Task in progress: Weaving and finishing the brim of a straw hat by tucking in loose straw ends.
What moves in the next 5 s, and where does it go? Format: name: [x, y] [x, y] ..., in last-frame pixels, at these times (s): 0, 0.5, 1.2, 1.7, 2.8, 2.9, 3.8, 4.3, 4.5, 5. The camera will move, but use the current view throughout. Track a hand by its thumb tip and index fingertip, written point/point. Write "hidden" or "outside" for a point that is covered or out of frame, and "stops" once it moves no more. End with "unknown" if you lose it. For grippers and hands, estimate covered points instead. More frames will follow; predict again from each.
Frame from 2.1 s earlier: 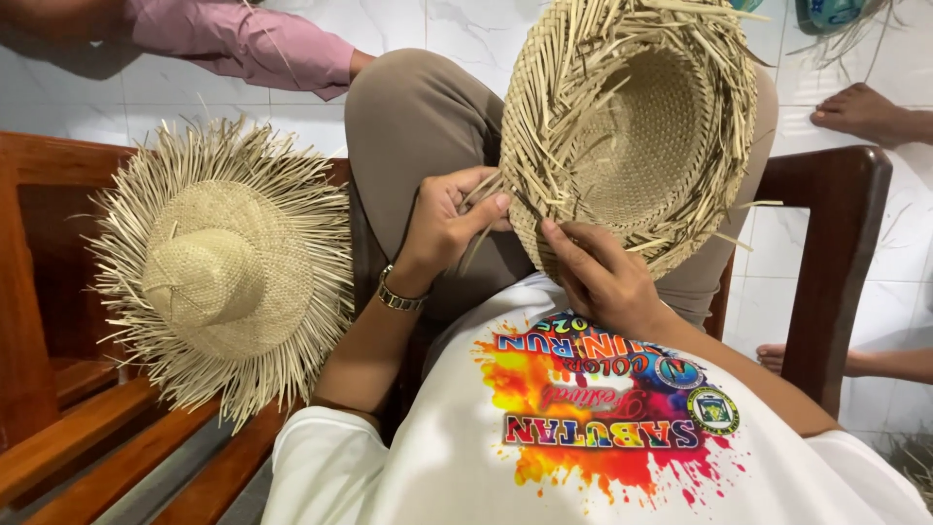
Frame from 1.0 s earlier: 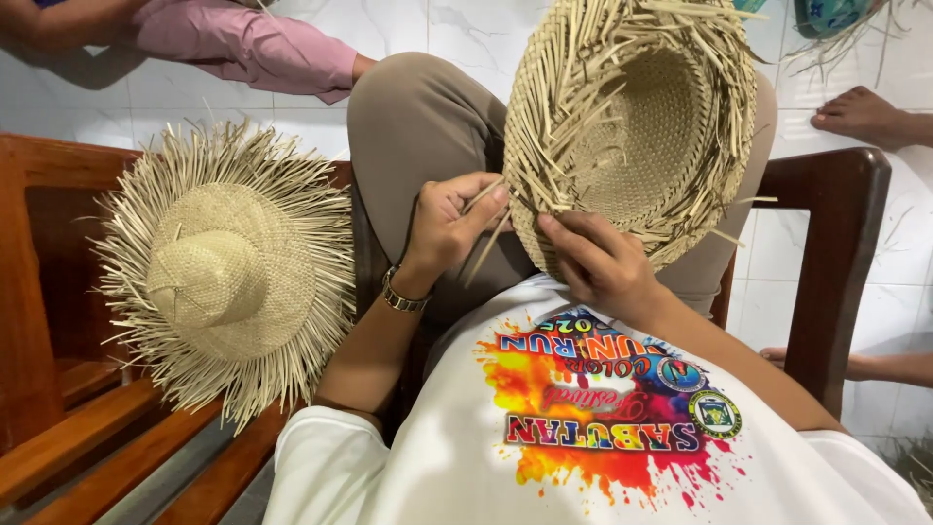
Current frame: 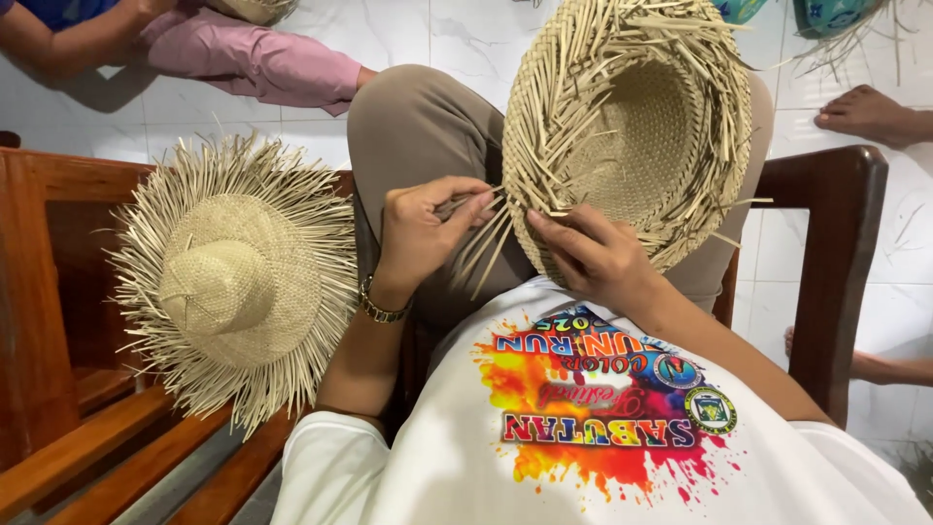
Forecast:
left hand: [491, 199]/[492, 193] [486, 198]/[489, 195] [474, 207]/[486, 210] [494, 194]/[496, 195] [496, 179]/[496, 179] [486, 178]/[483, 184] [508, 208]/[505, 203] [508, 207]/[507, 202] [509, 206]/[509, 206] [500, 201]/[504, 199]
right hand: [551, 235]/[533, 223] [558, 240]/[538, 234] [549, 228]/[539, 217] [549, 229]/[539, 216] [549, 231]/[540, 218] [550, 230]/[541, 216] [545, 232]/[542, 226] [560, 242]/[552, 237] [563, 249]/[555, 237] [602, 267]/[589, 263]

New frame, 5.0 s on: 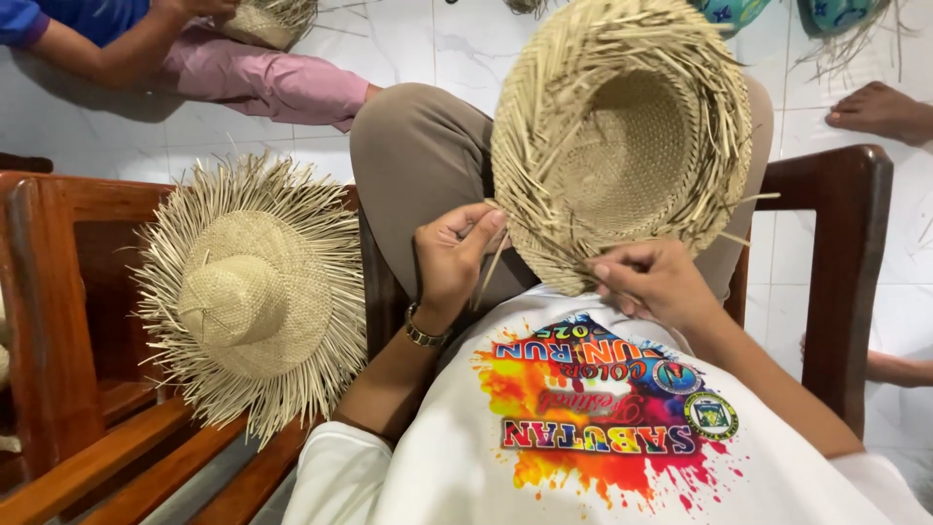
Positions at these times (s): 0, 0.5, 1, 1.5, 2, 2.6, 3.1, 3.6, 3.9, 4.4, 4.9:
metal weaving hook with wooden handle: hidden hidden hidden [585, 222] [585, 189] [594, 189] [585, 185] [590, 186] [590, 190] [601, 188] hidden
left hand: [495, 212]/[499, 210] [500, 214]/[499, 204] [500, 210]/[503, 203] [505, 200]/[502, 192] [498, 195]/[498, 185] [498, 192]/[500, 185] [497, 196]/[497, 189] [496, 195]/[503, 191] [503, 210]/[507, 206] [509, 225]/[511, 216] [501, 226]/[503, 206]
right hand: [599, 274]/[586, 270] [627, 294]/[618, 280] [619, 274]/[609, 244] [540, 246]/[572, 218] [536, 226]/[564, 198] [544, 220]/[566, 187] [538, 221]/[561, 183] [541, 221]/[567, 193] [538, 221]/[565, 189] [542, 222]/[574, 182] [565, 262]/[539, 246]

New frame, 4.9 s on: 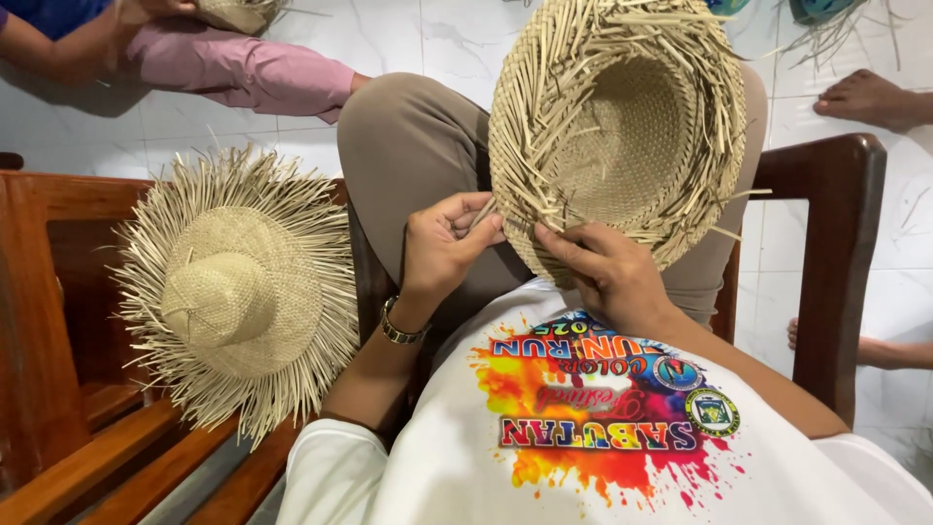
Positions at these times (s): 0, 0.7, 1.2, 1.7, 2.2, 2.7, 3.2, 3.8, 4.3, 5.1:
woven straw hat with tucked brim: [617, 131] [615, 133] [612, 136] [610, 137] [609, 137] [615, 136] [615, 132] [617, 130] [622, 148] [631, 154]
left hand: [498, 220]/[500, 199] [490, 219]/[490, 196] [486, 218]/[488, 201] [488, 215]/[490, 200] [489, 213]/[493, 198] [486, 204]/[493, 200] [494, 210]/[500, 208] [483, 212]/[489, 200] [485, 221]/[489, 213] [433, 226]/[450, 217]
right hand: [564, 256]/[538, 240] [567, 246]/[538, 234] [547, 245]/[537, 237] [544, 241]/[526, 231] [547, 242]/[517, 224] [535, 242]/[524, 223] [538, 237]/[513, 217] [558, 244]/[529, 229] [540, 244]/[526, 232] [530, 238]/[520, 201]

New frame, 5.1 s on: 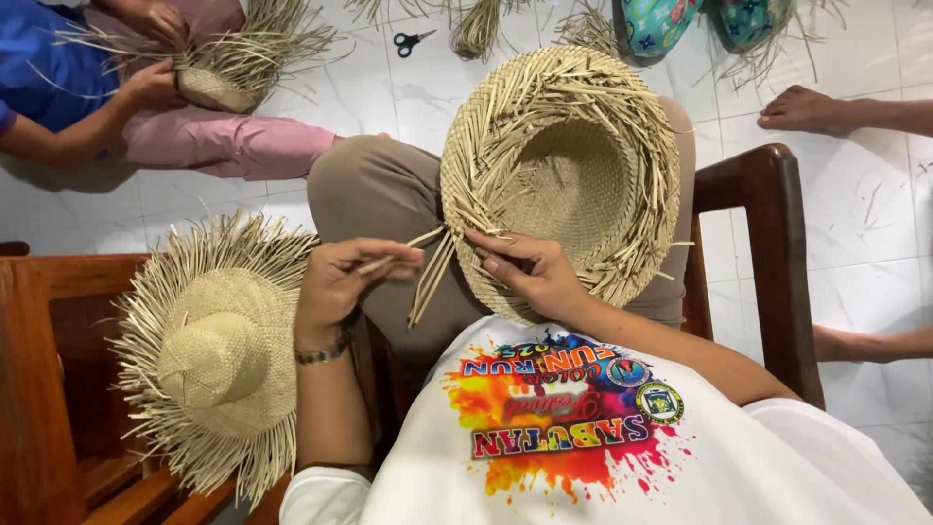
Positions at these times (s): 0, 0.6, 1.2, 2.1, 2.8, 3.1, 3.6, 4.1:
left hand: [395, 262]/[409, 252] [438, 247]/[445, 256] [437, 231]/[433, 242] [433, 222]/[434, 230] [434, 222]/[438, 230] [440, 221]/[441, 226] [455, 243]/[458, 239] [448, 239]/[455, 239]
right hand: [485, 264]/[471, 232] [487, 264]/[474, 235] [485, 268]/[480, 240] [488, 267]/[478, 238] [486, 267]/[475, 240] [485, 269]/[474, 245] [485, 267]/[480, 246] [501, 274]/[490, 262]

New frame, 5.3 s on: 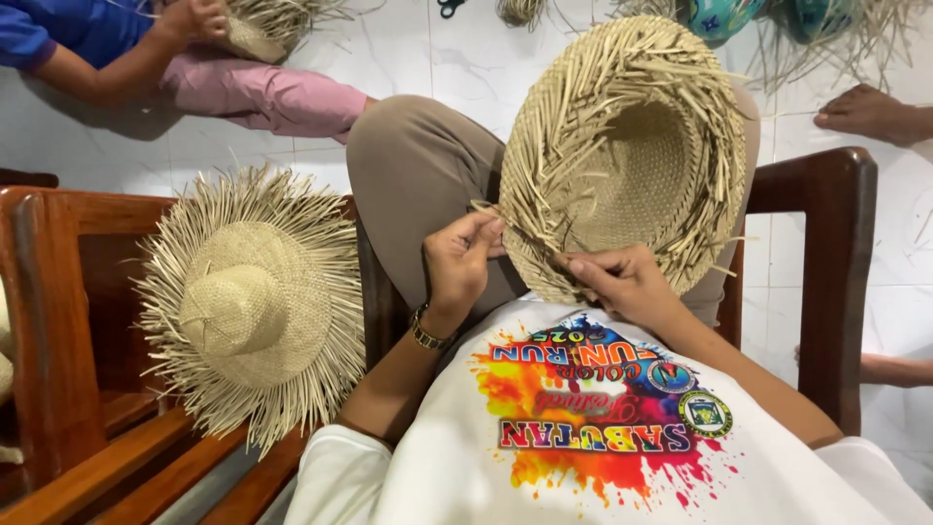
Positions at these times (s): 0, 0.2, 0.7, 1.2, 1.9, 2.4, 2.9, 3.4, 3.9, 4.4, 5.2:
metal weaving hook with wooden handle: hidden hidden hidden [588, 237] hidden hidden [541, 241] [539, 239] [580, 222] [625, 202] [619, 147]
left hand: [498, 218]/[503, 221] [491, 215]/[494, 204] [493, 215]/[494, 204] [493, 218]/[499, 214] [489, 219]/[499, 213] [488, 224]/[496, 215] [491, 223]/[498, 211] [491, 220]/[497, 211] [492, 222]/[495, 212] [505, 234]/[506, 224] [508, 237]/[508, 227]
right hand: [575, 268]/[558, 257] [592, 286]/[574, 272] [610, 293]/[594, 277] [607, 269]/[593, 219] [598, 258]/[575, 242] [571, 265]/[537, 245] [565, 261]/[538, 244] [557, 256]/[533, 238] [556, 263]/[527, 238] [568, 215]/[591, 175] [592, 165]/[589, 143]

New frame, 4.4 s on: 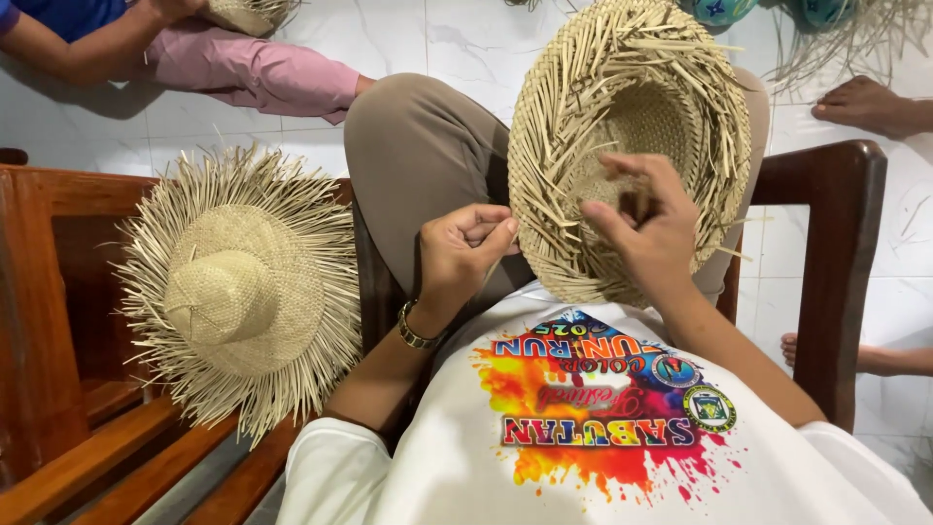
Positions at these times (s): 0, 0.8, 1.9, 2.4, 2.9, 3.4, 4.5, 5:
metal weaving hook with wooden handle: [639, 193] [632, 134] [635, 141] [640, 150] [643, 150] [633, 156] [642, 161] [641, 167]
left hand: [511, 223]/[511, 212] [515, 227]/[514, 216] [519, 228]/[521, 214] [524, 230]/[523, 216] [526, 232]/[525, 221] [528, 232]/[530, 221] [530, 234]/[532, 223] [536, 236]/[532, 237]
right hand: [578, 205]/[604, 163] [604, 152]/[601, 129] [565, 180]/[576, 177] [566, 196]/[574, 182] [568, 187]/[575, 184] [569, 206]/[572, 194] [574, 191]/[572, 182] [573, 184]/[575, 191]

